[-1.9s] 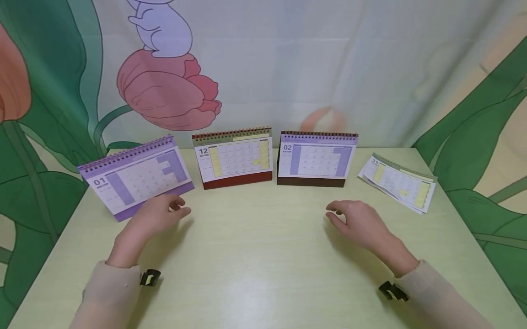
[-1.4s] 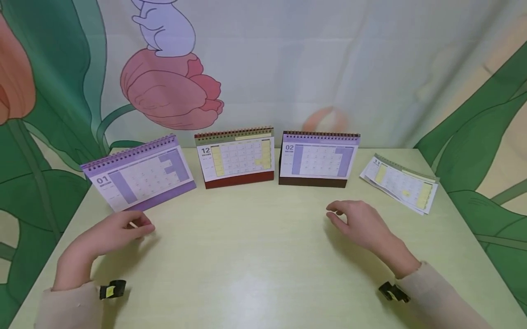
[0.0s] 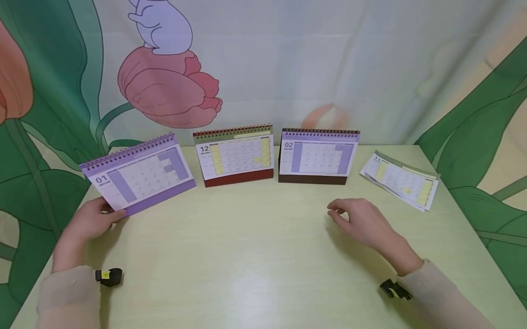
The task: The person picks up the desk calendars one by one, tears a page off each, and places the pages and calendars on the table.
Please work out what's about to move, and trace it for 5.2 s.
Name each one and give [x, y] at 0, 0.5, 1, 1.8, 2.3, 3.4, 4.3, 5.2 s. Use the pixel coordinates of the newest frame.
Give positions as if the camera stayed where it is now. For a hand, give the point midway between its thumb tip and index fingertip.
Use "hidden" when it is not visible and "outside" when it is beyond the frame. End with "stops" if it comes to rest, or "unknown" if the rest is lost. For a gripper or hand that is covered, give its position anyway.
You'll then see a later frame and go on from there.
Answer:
purple desk calendar: [140, 175] [139, 174] [139, 170] [132, 172] [135, 180] [186, 189] [236, 189] [270, 193]
purple January calendar page: [139, 173] [138, 170] [137, 167] [131, 167] [134, 175] [185, 183] [235, 184] [270, 188]
left hand: [135, 203] [134, 199] [131, 193] [121, 196] [119, 202] [157, 206] [202, 205] [232, 210]
right hand: [316, 207] [317, 207] [316, 208] [315, 208] [312, 208] [307, 203] [299, 192] [273, 201]

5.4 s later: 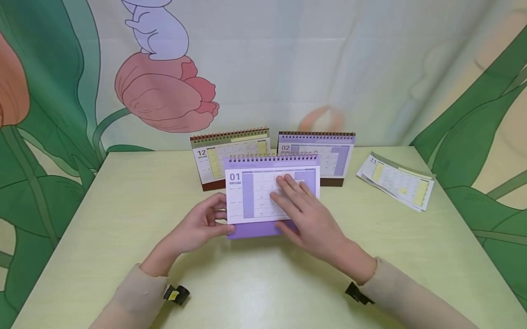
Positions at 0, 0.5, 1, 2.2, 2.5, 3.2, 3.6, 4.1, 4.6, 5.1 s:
purple desk calendar: [272, 196] [276, 194] [276, 194] [281, 194] [284, 194] [283, 188] [282, 184] [281, 184] [278, 184] [278, 187]
purple January calendar page: [272, 190] [277, 189] [277, 187] [283, 182] [286, 183] [285, 181] [283, 177] [283, 176] [283, 169] [286, 170]
left hand: [234, 212] [238, 209] [237, 208] [241, 210] [244, 210] [245, 205] [245, 203] [245, 203] [245, 202] [241, 203]
right hand: [267, 204] [266, 200] [267, 200] [274, 201] [278, 202] [274, 201] [273, 199] [274, 197] [283, 194] [292, 189]

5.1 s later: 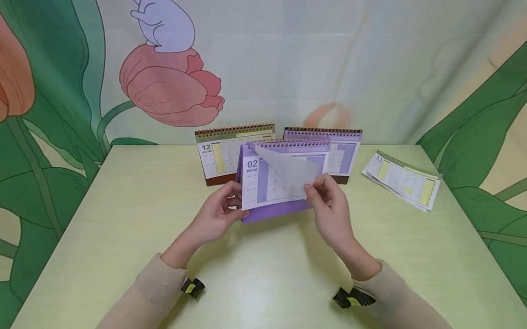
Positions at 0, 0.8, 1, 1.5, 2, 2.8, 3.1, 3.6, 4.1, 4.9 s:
purple desk calendar: [282, 184] [277, 185] [277, 184] [274, 188] [274, 190] [271, 194] [267, 193] [262, 192] stops
purple January calendar page: [291, 167] [295, 169] [299, 162] [306, 164] [324, 161] [340, 159] [339, 162] [364, 142] [368, 144] [366, 150]
left hand: [245, 199] [240, 201] [239, 199] [235, 201] [233, 203] [228, 203] [224, 203] [215, 204] stops
right hand: [297, 187] [299, 185] [302, 182] [314, 169] [330, 156] [345, 149] [347, 155] [369, 149] [372, 149] [367, 153]

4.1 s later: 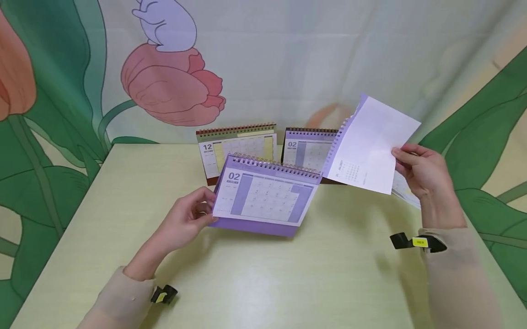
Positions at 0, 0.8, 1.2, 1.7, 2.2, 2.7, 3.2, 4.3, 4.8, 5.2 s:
purple desk calendar: [265, 195] [262, 195] [263, 196] [265, 193] [253, 183] [240, 182] [229, 182] [224, 183] stops
purple January calendar page: [371, 145] [368, 151] [369, 150] [372, 150] [407, 141] [419, 152] [428, 155] [423, 143] [408, 154] [401, 167]
left hand: [217, 206] [215, 205] [215, 207] [217, 204] [205, 196] [198, 196] [190, 199] [186, 200] stops
right hand: [375, 150] [369, 154] [371, 154] [371, 154] [410, 147] [422, 155] [430, 155] [416, 153] [397, 159] [385, 167]

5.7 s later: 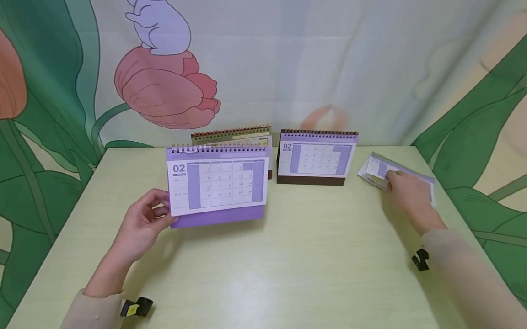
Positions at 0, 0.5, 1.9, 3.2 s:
purple desk calendar: [217, 186] [215, 186] [155, 186] [143, 172]
left hand: [180, 204] [178, 204] [131, 211] [124, 199]
right hand: [370, 181] [358, 185] [354, 192] [353, 197]

